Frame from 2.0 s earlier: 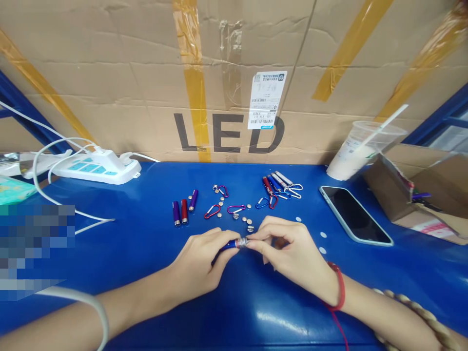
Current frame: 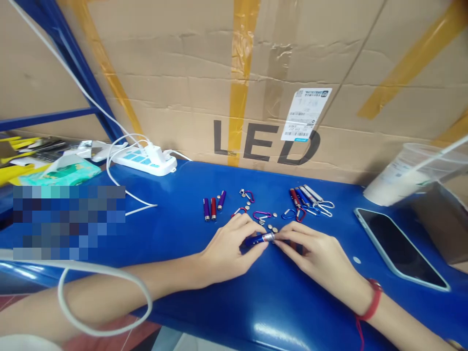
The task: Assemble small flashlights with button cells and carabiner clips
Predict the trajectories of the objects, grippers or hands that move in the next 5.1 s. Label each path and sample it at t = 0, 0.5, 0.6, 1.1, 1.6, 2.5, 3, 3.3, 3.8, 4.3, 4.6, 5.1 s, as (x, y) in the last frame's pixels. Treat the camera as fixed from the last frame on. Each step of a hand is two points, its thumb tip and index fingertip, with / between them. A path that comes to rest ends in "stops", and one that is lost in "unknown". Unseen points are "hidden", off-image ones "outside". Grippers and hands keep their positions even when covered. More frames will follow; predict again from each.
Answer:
blue flashlight body: (258, 239) (255, 241) (256, 242) (264, 251) (265, 264) (256, 239) (260, 248) (261, 251) (263, 246) (250, 227) (249, 227) (242, 217)
silver flashlight end cap: (273, 237) (274, 238) (274, 238) (280, 254) (278, 270) (275, 238) (277, 252) (274, 253) (277, 247) (290, 232) (291, 233) hidden
left hand: (264, 242)/(266, 239) (264, 244)/(268, 240) (264, 245)/(267, 239) (265, 254)/(272, 252) (265, 263)/(265, 266) (262, 241)/(271, 238) (263, 249)/(274, 253) (261, 253)/(270, 255) (264, 249)/(278, 244) (257, 228)/(263, 224) (257, 227)/(263, 224) (251, 216)/(253, 212)
right hand: (280, 240)/(272, 242) (282, 237)/(280, 240) (280, 240)/(278, 242) (278, 253)/(281, 257) (276, 268)/(278, 286) (276, 243)/(278, 236) (284, 250)/(279, 256) (278, 252)/(278, 257) (275, 244)/(281, 251) (292, 227)/(300, 233) (294, 228)/(300, 240) (287, 210)/(292, 222)

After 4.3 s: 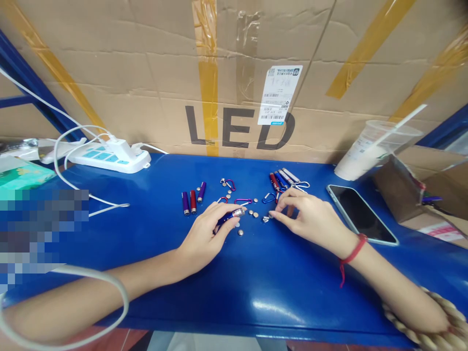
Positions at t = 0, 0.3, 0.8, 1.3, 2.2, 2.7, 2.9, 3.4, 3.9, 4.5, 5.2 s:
blue flashlight body: (230, 216) (229, 216) (221, 208) (210, 196) (279, 244) (275, 248) (274, 246) (279, 247) (282, 260) (296, 250) (287, 241)
silver flashlight end cap: (271, 215) (271, 216) hidden hidden hidden (300, 225) hidden hidden hidden (294, 233) hidden
left hand: (236, 216)/(243, 211) (237, 215)/(243, 211) (229, 205)/(232, 200) (218, 194)/(225, 194) (288, 247)/(290, 244) (286, 252)/(279, 246) (284, 249)/(273, 245) (285, 247)/(284, 245) (289, 256)/(283, 258) (302, 254)/(304, 247) (294, 244)/(292, 245)
right hand: (271, 210)/(279, 215) (273, 211)/(279, 222) (265, 195)/(271, 206) (217, 185)/(214, 183) (283, 204)/(277, 201) (290, 232)/(287, 226) (291, 242)/(280, 241) (294, 223)/(279, 221) (286, 234)/(277, 234) (285, 237)/(281, 234) (287, 255)/(287, 251)

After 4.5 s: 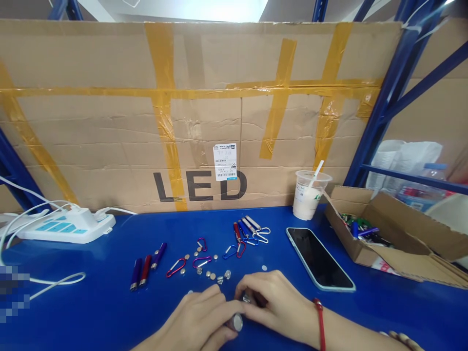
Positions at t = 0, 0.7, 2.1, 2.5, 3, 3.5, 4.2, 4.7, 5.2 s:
blue flashlight body: (233, 322) (231, 310) (220, 305) (221, 298) (224, 297) (229, 309) (231, 313) (231, 308) (224, 297)
silver flashlight end cap: (247, 296) hidden (239, 283) (237, 282) (236, 293) (241, 309) (240, 314) (236, 307) (233, 296)
left hand: (235, 327)/(246, 315) (234, 314)/(238, 315) (222, 306)/(229, 302) (224, 301)/(232, 287) (226, 304)/(233, 289) (228, 311)/(237, 303) (229, 317)/(238, 303) (228, 312)/(239, 293) (224, 300)/(234, 291)
right hand: (237, 304)/(235, 301) (232, 331)/(242, 325) (234, 285)/(234, 282) (238, 279)/(237, 283) (234, 290)/(236, 295) (232, 311)/(240, 312) (232, 314)/(241, 333) (229, 311)/(244, 330) (239, 303)/(235, 297)

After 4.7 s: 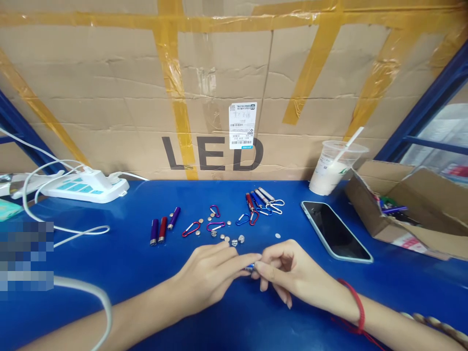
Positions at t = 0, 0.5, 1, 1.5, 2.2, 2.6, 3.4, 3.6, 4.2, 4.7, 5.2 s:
blue flashlight body: (249, 267) (241, 258) (242, 263) (241, 262) (245, 267) (248, 269) (242, 259) (244, 261) (250, 264) (246, 261) (234, 247)
silver flashlight end cap: (255, 267) (252, 258) (254, 265) (253, 262) (254, 267) (256, 269) (252, 258) (253, 263) (255, 264) (256, 260) (247, 243)
left hand: (247, 270)/(258, 255) (241, 260)/(252, 253) (244, 265)/(250, 261) (245, 264)/(250, 259) (245, 266)/(253, 261) (245, 268)/(256, 262) (245, 261)/(251, 254) (246, 266)/(251, 257) (249, 271)/(254, 260) (247, 262)/(254, 260) (242, 249)/(242, 244)
right hand: (250, 270)/(261, 286) (258, 264)/(254, 259) (257, 263)/(255, 270) (256, 262)/(254, 267) (250, 263)/(256, 278) (246, 275)/(261, 287) (254, 264)/(256, 257) (254, 265)/(258, 266) (251, 262)/(258, 276) (240, 285)/(247, 305) (266, 236)/(268, 235)

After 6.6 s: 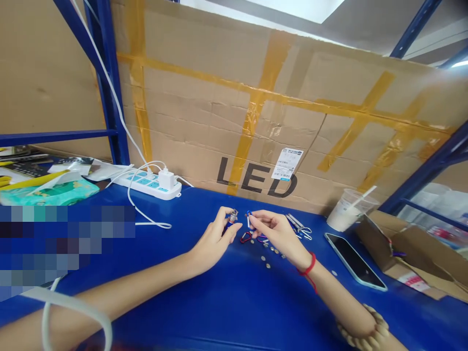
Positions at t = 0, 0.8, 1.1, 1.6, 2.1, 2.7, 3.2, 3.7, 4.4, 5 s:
blue flashlight body: (230, 220) (219, 226) (218, 231) (215, 231) (217, 236) (223, 243) (226, 246) (220, 240) (239, 220) (282, 220)
silver flashlight end cap: (234, 214) (219, 218) (219, 221) (216, 223) (220, 230) (227, 238) (232, 241) (231, 236) hidden hidden
blue carabiner clip: (249, 219) (234, 234) (233, 243) (229, 245) (229, 248) (239, 231) (236, 236) (235, 234) (255, 232) hidden
left hand: (240, 222)/(236, 219) (233, 220)/(226, 229) (237, 231)/(225, 234) (230, 228)/(219, 231) (229, 235)/(219, 239) (234, 246)/(228, 249) (233, 245)/(234, 250) (232, 238)/(232, 241) (226, 231)/(218, 226) (216, 229)/(215, 223)
right hand: (249, 217)/(246, 219) (234, 233)/(232, 237) (234, 242)/(231, 242) (231, 249)/(226, 240) (229, 252)/(228, 256) (241, 236)/(235, 238) (240, 241)/(232, 236) (233, 242)/(232, 215) (251, 220)/(243, 217) (285, 226)/(283, 222)

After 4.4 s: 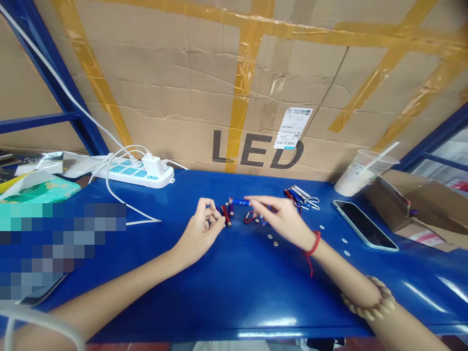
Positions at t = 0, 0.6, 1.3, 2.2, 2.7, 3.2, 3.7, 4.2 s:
blue flashlight body: (241, 203) (287, 193) hidden (290, 196) stops
left hand: (226, 218)/(217, 213) (216, 215)/(214, 209) (214, 217)/(215, 210) (219, 224)/(223, 219) (221, 228)/(226, 222) (223, 228)/(228, 224) (217, 224)/(225, 221) (217, 227)/(225, 222)
right hand: (254, 201)/(245, 198) (291, 199)/(288, 195) (270, 191)/(266, 187) (234, 232)/(230, 215) (243, 220)/(238, 219) (249, 213)/(246, 214) (243, 218)/(245, 218) (245, 214)/(244, 217)

